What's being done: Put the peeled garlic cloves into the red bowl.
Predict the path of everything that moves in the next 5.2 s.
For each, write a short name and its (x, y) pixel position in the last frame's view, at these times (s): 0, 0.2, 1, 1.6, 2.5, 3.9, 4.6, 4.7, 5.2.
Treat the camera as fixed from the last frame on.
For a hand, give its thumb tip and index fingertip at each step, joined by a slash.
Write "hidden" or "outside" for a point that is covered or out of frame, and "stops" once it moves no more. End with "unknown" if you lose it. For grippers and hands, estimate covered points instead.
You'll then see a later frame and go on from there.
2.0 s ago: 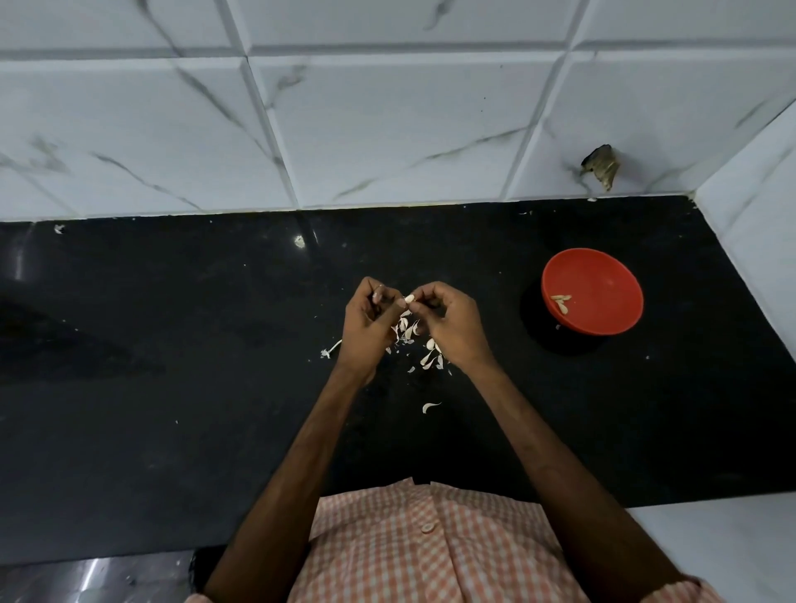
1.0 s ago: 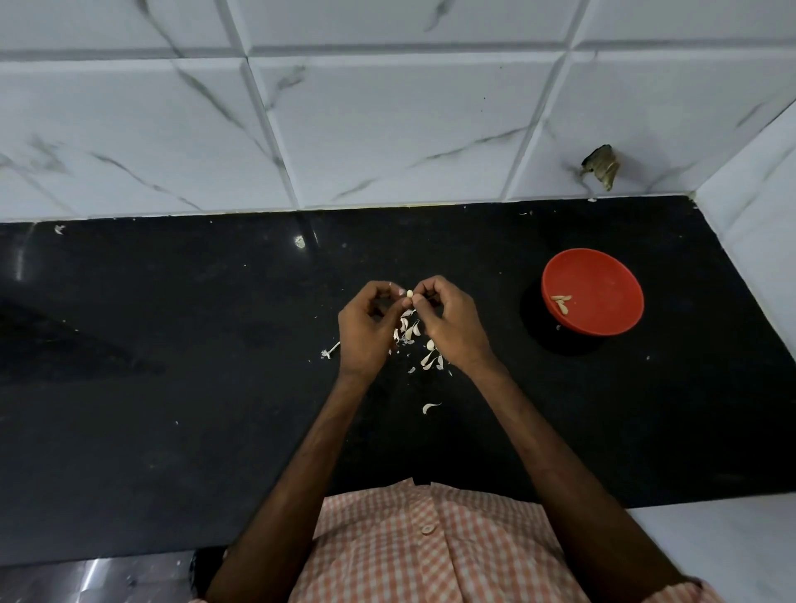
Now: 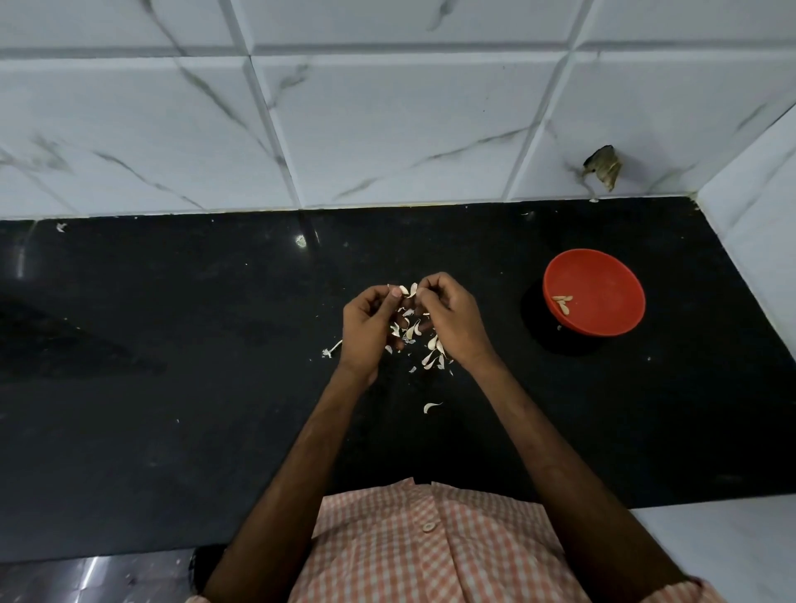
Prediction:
small garlic clove: (404, 290) (398, 289) (426, 299) (499, 305) (598, 312) stops
slender curved garlic clove: (429, 407) (429, 407) (429, 407) (429, 407) (416, 376) (417, 345) (421, 341) (420, 339) (417, 334)
left hand: (397, 294)/(405, 298) (391, 293)/(400, 297) (419, 303)/(424, 307) (474, 310)/(479, 327) (395, 357)/(392, 368) (412, 353)/(420, 366) (420, 349)/(424, 364) (419, 348)/(420, 364) (414, 340)/(414, 358)
right hand: (420, 291)/(416, 294) (418, 297)/(419, 292) (431, 309)/(428, 299) (592, 300)/(586, 299) (416, 376)/(418, 372) (426, 350)/(425, 347) (424, 348)/(425, 345) (424, 345)/(424, 341) (422, 337)/(421, 337)

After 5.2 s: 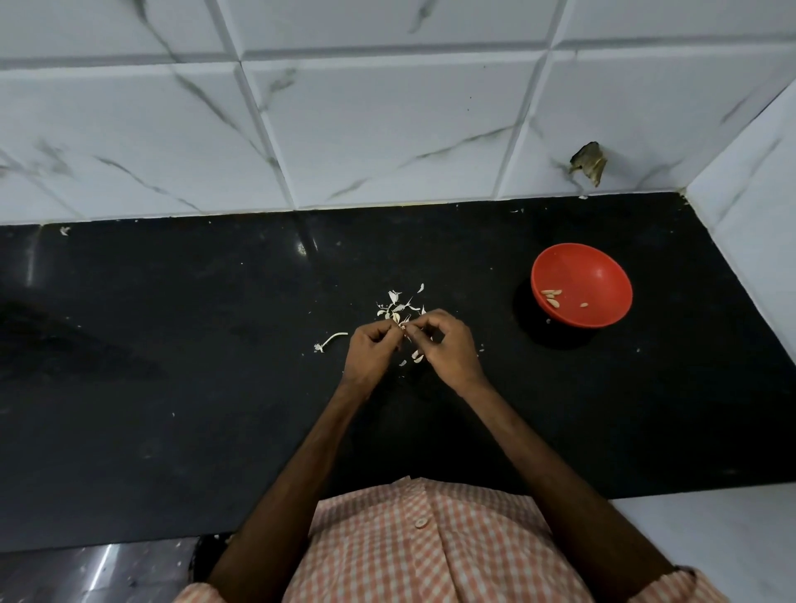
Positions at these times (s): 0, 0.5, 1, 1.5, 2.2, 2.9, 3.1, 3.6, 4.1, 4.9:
slender curved garlic clove: (403, 326) (407, 321) (408, 320) (408, 314) (419, 314) (408, 308) (412, 310) (413, 310) (407, 308) (398, 305)
left hand: (401, 331)/(400, 349) (408, 326)/(404, 338) (410, 327)/(407, 320) (406, 321)/(408, 314) (381, 307)/(383, 301) (405, 320)/(409, 319) (409, 319)/(412, 321) (409, 313)/(411, 321) (401, 305)/(407, 311) (394, 306)/(400, 312)
right hand: (409, 329)/(408, 329) (416, 324)/(408, 326) (416, 322)/(410, 323) (411, 317)/(408, 321) (421, 311)/(417, 322) (414, 307)/(407, 327) (418, 310)/(409, 324) (417, 309)/(415, 329) (411, 303)/(404, 322) (402, 308)/(406, 306)

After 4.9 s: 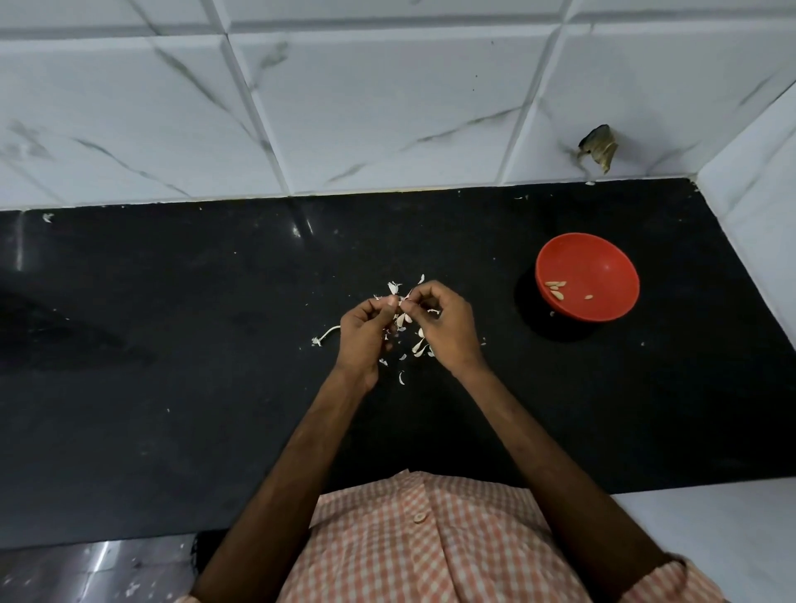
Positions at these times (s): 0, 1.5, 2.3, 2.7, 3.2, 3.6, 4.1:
left hand: (395, 301)/(401, 308) (410, 307)/(418, 296) (400, 304)/(406, 303) (395, 302)/(402, 304) (390, 298)/(400, 310) (395, 298)/(404, 312) (397, 301)/(406, 310)
right hand: (403, 304)/(407, 302) (427, 298)/(420, 295) (414, 295)/(416, 293) (398, 296)/(403, 295) (408, 295)/(406, 299) stops

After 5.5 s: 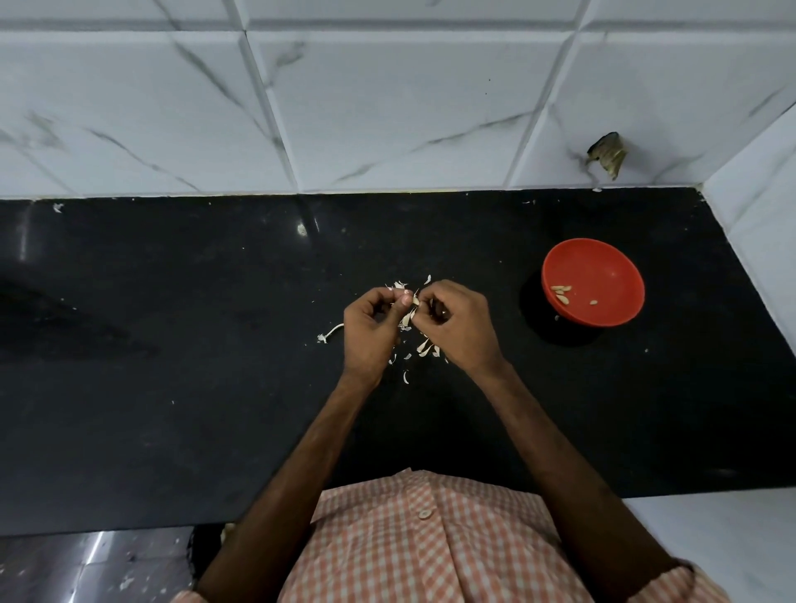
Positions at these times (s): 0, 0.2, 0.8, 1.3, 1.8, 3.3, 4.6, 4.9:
slender curved garlic clove: (415, 301) (416, 301) (410, 298) (404, 298) (411, 293) (419, 296) (592, 294) (592, 294)
left hand: (408, 298)/(408, 299) (407, 298)/(411, 301) (400, 294)/(411, 308) (394, 292)/(403, 312) (406, 297)/(413, 309) (417, 306)/(416, 303) (422, 348)/(417, 340) (413, 339)/(414, 328)
right hand: (421, 308)/(424, 308) (421, 306)/(423, 307) (411, 299)/(414, 309) (414, 301)/(410, 300) (418, 295)/(419, 296) (429, 297)/(424, 296) (447, 347)/(432, 328) (452, 339)/(445, 322)

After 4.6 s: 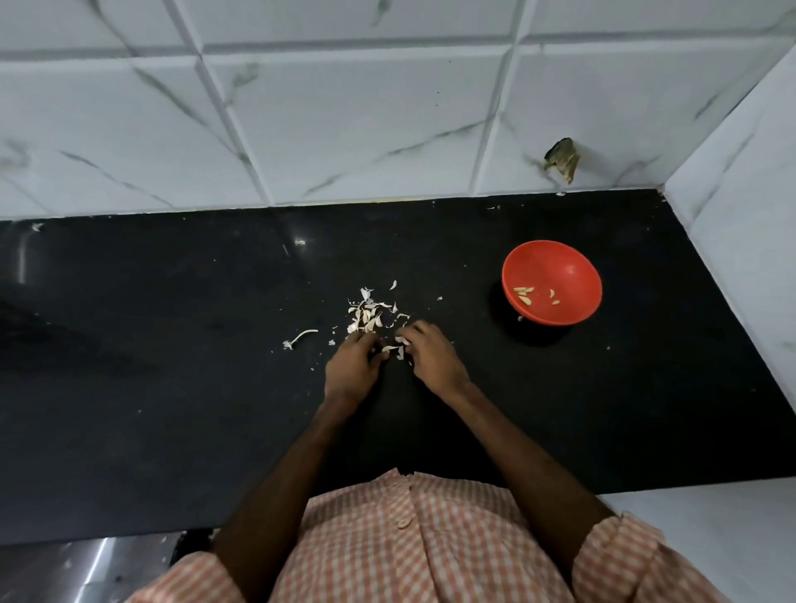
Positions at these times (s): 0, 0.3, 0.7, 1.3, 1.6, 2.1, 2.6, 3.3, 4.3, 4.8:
garlic clove with papery skin: (402, 341) (405, 332) (387, 333) (386, 326) (383, 320) (381, 324) (386, 322) (392, 323) (387, 313) (393, 319)
left hand: (386, 352)/(381, 344) (376, 343)/(377, 332) (382, 335)/(381, 345) (384, 333)/(386, 349) (380, 327)/(378, 344) (375, 327)/(372, 345) (374, 327)/(373, 346) (386, 326)/(385, 344) (379, 313)/(383, 332) (385, 319)/(381, 336)
right hand: (411, 350)/(397, 332) (415, 342)/(408, 325) (395, 336)/(389, 330) (393, 330)/(388, 327) (388, 322)/(388, 317) (385, 315)/(382, 318) (401, 307)/(397, 314) (399, 318)/(393, 320) (405, 314)/(396, 309) (396, 321)/(390, 327)

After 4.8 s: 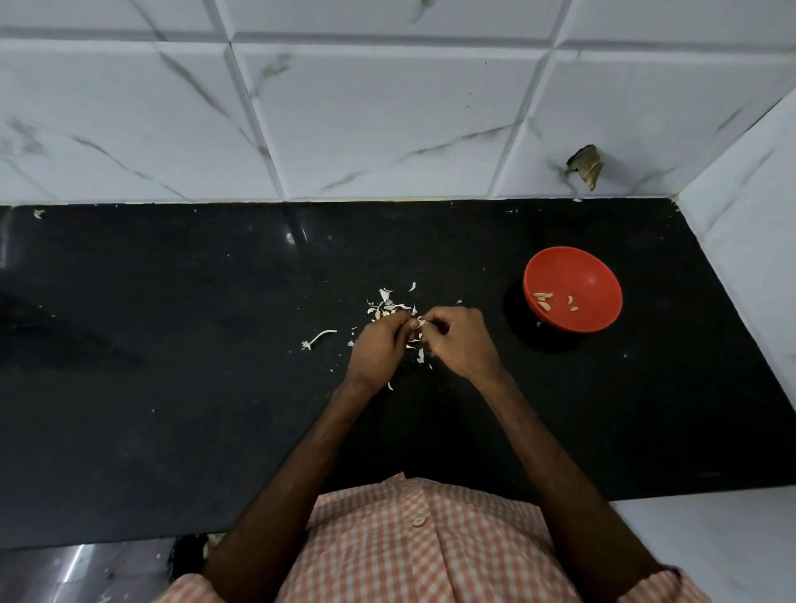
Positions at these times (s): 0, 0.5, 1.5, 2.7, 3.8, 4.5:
garlic clove with papery skin: (420, 323) (418, 333) (414, 326) (411, 316) stops
left hand: (412, 322)/(408, 340) (411, 330)/(405, 347) (406, 322)/(407, 343) (410, 313)/(416, 331) (396, 307)/(405, 322) (397, 309)/(402, 326)
right hand: (423, 325)/(417, 331) (423, 332)/(419, 342) (419, 310)/(415, 324) (416, 318)/(420, 320) (414, 314)/(412, 308) (414, 309)/(406, 308)

